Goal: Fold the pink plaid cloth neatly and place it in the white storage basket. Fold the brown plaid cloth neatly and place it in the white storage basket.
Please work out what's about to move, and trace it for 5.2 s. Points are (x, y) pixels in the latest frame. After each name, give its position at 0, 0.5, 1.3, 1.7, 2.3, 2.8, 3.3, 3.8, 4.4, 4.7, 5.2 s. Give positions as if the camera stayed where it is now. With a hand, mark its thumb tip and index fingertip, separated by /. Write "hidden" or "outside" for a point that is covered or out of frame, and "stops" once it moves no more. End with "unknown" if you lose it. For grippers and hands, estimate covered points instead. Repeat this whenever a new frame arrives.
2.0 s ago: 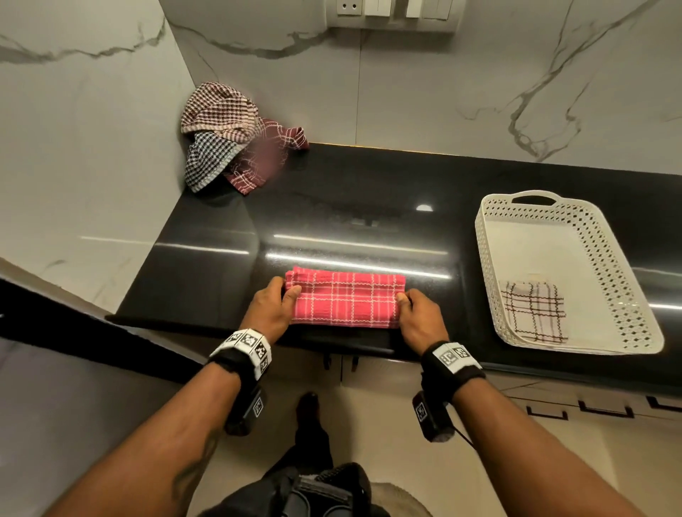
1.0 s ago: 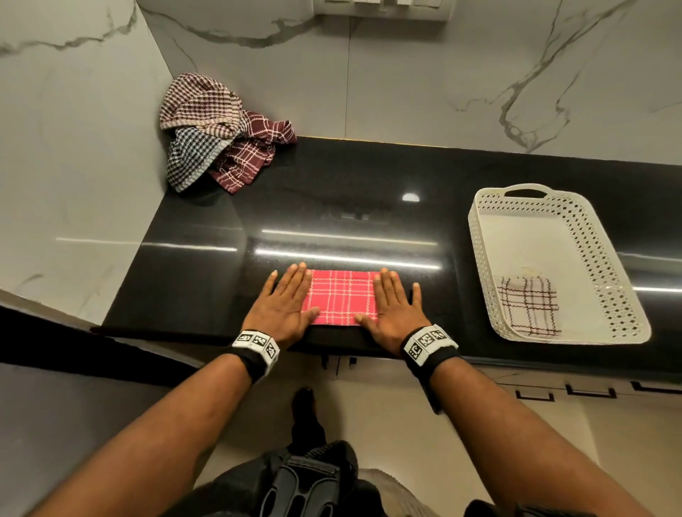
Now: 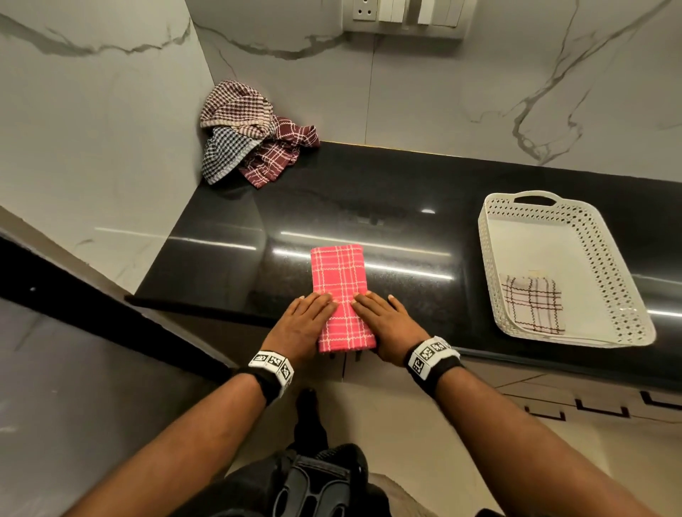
pink plaid cloth: (342, 297) (347, 281) (345, 280) (348, 291) (470, 273) (526, 300) (523, 300) (532, 296) stops
brown and white checked cloth: (237, 109) (237, 109) (237, 109) (237, 109) (237, 109) (237, 109) (237, 109) (237, 109) (244, 114) (245, 117) (273, 166)
left hand: (319, 346)/(333, 307) (327, 272)/(320, 277) (334, 287)/(335, 261) (335, 275)/(330, 265) (464, 252)/(467, 238) (526, 272)/(525, 266) (513, 259)/(513, 234) (303, 212)/(294, 195) (233, 145)/(236, 129) (227, 143)/(225, 131) (300, 189)/(318, 173)
right hand: (364, 342)/(354, 300) (361, 277)/(367, 284) (342, 287)/(359, 257) (356, 289)/(368, 286) (494, 261)/(495, 257) (563, 293)/(564, 288) (554, 268)/(570, 248) (358, 249)/(365, 228) (335, 246)/(343, 223) (333, 247)/(342, 225) (329, 234)/(357, 206)

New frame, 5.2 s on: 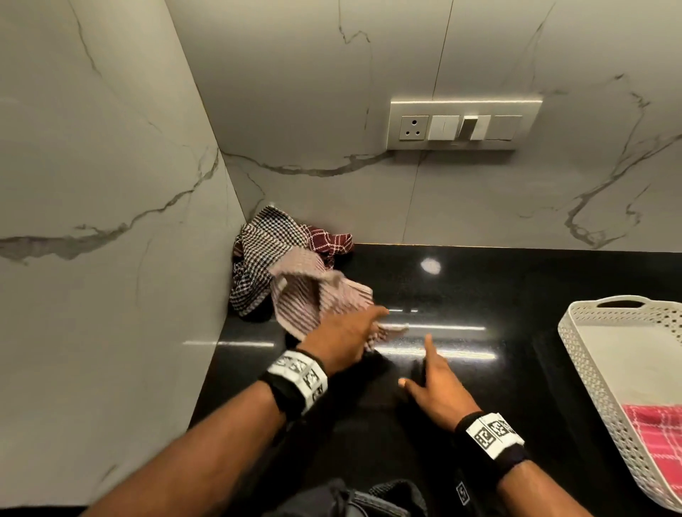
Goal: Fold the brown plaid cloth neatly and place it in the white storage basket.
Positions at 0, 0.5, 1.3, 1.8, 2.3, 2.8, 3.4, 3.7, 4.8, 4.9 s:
brown and white checked cloth: (319, 295) (366, 343) (391, 360) (382, 321) (385, 199) (419, 388) (418, 427) (399, 383) (393, 387) (390, 386)
left hand: (368, 338)/(386, 314) (375, 337)/(374, 333) (430, 341)/(444, 309) (337, 257)/(335, 263) (288, 93)/(292, 79) (325, 502)/(337, 511) (326, 423)/(333, 425) (335, 337)/(333, 335) (348, 372)/(338, 333) (381, 377)/(378, 338)
right hand: (401, 380)/(424, 335) (432, 346)/(433, 343) (421, 322)/(430, 319) (481, 331)/(475, 336) (581, 117)/(578, 114) (545, 488)/(540, 491) (536, 422)/(534, 420) (469, 328)/(469, 330) (430, 365)/(445, 330) (403, 380)/(406, 345)

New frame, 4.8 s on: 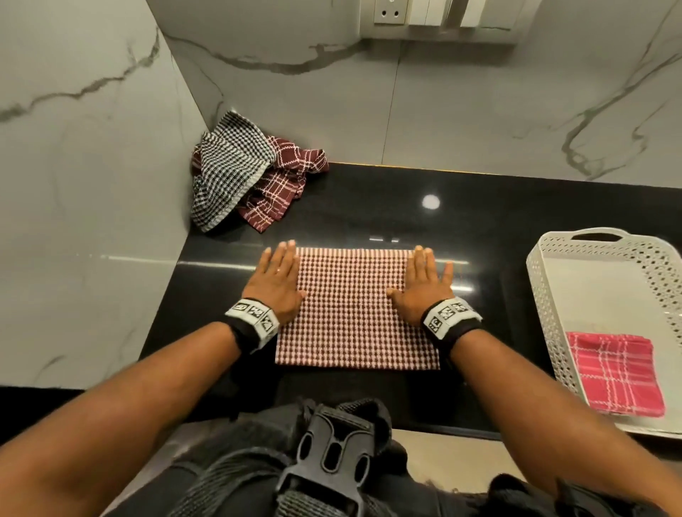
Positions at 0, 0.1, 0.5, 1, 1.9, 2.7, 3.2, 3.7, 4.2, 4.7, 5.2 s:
brown and white checked cloth: (356, 308) (352, 308) (362, 313) (365, 323) (368, 351) (366, 351) (366, 352) (370, 363) (373, 357) (368, 340) (367, 346)
left hand: (306, 290)/(299, 253) (337, 295)/(338, 259) (305, 338)/(295, 302) (323, 382)/(302, 335) (292, 334)/(282, 342) (349, 367)/(339, 327) (369, 399)/(376, 371) (341, 442)/(361, 387) (344, 394)/(336, 399) (342, 347)/(328, 353) (361, 418)/(355, 355)
right hand: (389, 287)/(410, 255) (359, 300)/(368, 268) (414, 324)/(431, 290) (401, 382)/(416, 329) (444, 341)/(445, 346) (378, 367)/(386, 325) (419, 370)/(419, 334) (409, 456)/(398, 391) (398, 395)/(394, 390) (395, 357)/(406, 360) (360, 431)/(377, 360)

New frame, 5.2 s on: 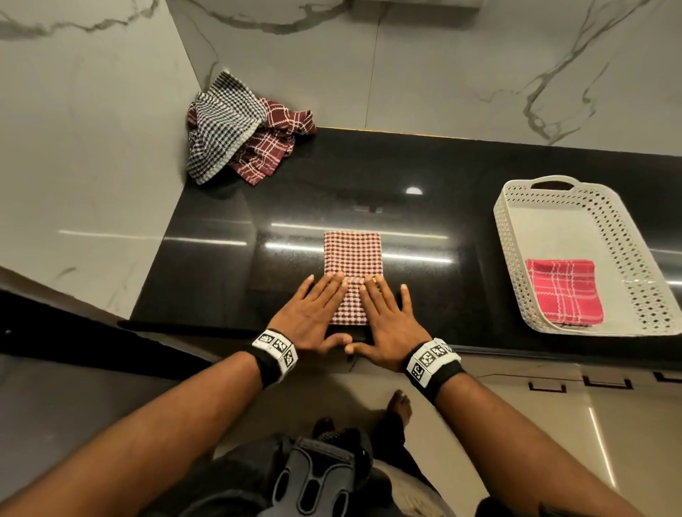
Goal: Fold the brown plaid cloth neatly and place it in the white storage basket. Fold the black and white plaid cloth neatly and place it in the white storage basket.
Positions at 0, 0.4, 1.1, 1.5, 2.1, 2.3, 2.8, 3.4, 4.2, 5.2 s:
brown and white checked cloth: (353, 274) (354, 289) (352, 280) (346, 281) (401, 295) (478, 283) (582, 292) (568, 301) hidden hidden
left hand: (348, 335)/(343, 285) (333, 316)/(336, 302) (332, 273)/(322, 252) (346, 281)/(337, 253) (411, 287)/(425, 271) (515, 259)/(518, 242) (630, 263)/(627, 253) (616, 239)/(620, 234) (236, 180)/(240, 167) (231, 163)/(229, 136)
right hand: (348, 344)/(362, 287) (381, 322)/(374, 294) (379, 274)/(392, 253) (351, 282)/(354, 252) (434, 307)/(440, 297) (541, 279)/(533, 279) (670, 300)/(667, 296) (646, 271)/(638, 273) (325, 251)/(325, 226) (329, 249)/(326, 223)

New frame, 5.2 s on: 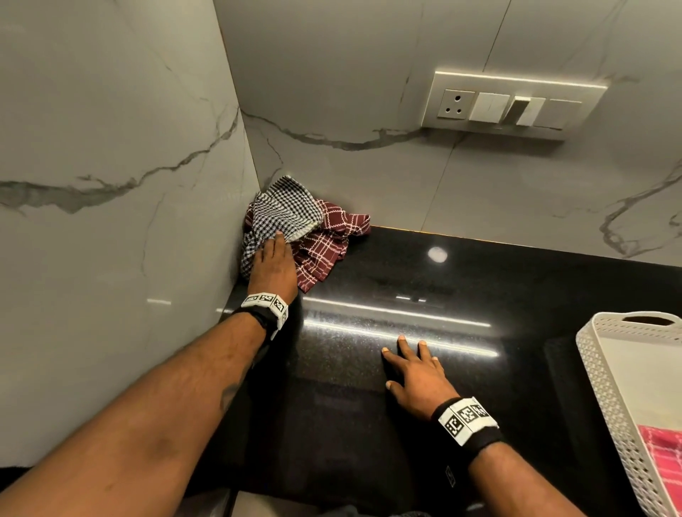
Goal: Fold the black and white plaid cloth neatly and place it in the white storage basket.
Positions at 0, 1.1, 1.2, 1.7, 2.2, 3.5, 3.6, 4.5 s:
black and white checked cloth: (281, 216) (303, 303) (330, 310) (372, 293) (443, 118) (417, 428) (412, 426) (405, 418)
left hand: (286, 273)/(286, 244) (391, 310)/(394, 304) (382, 289)/(385, 289) (333, 227)/(337, 228) outside/(327, 26) (360, 361)/(357, 364) (358, 353)/(354, 354) (410, 400)/(408, 360)
right hand: (389, 382)/(384, 345) (393, 319)/(398, 320) (390, 350)/(387, 343) (459, 251)/(472, 261) (671, 12)/(646, 12) (509, 390)/(509, 392) (501, 382)/(495, 382) (418, 402)/(425, 362)

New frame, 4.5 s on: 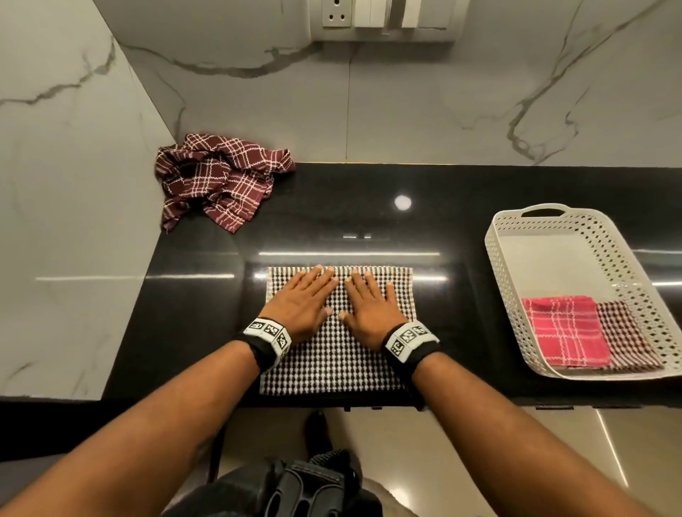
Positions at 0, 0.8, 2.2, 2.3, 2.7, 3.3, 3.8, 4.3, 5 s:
black and white checked cloth: (338, 330) (343, 332) (346, 336) (346, 335) (348, 336) (346, 338) (353, 340) (350, 342) (346, 329)
left hand: (332, 309)/(332, 278) (294, 354)/(283, 315) (272, 324)/(262, 332) (271, 325)/(261, 331) (319, 337)/(312, 308) (303, 361)/(307, 323) (325, 403)/(338, 356) (328, 387)/(323, 384) (319, 341)/(305, 337)
right hand: (341, 311)/(348, 278) (394, 342)/(407, 308) (417, 322)/(422, 330) (417, 319)/(423, 327) (384, 336)/(386, 317) (388, 343)/(392, 307) (372, 431)/(369, 373) (381, 384)/(377, 381) (374, 342)/(383, 348)

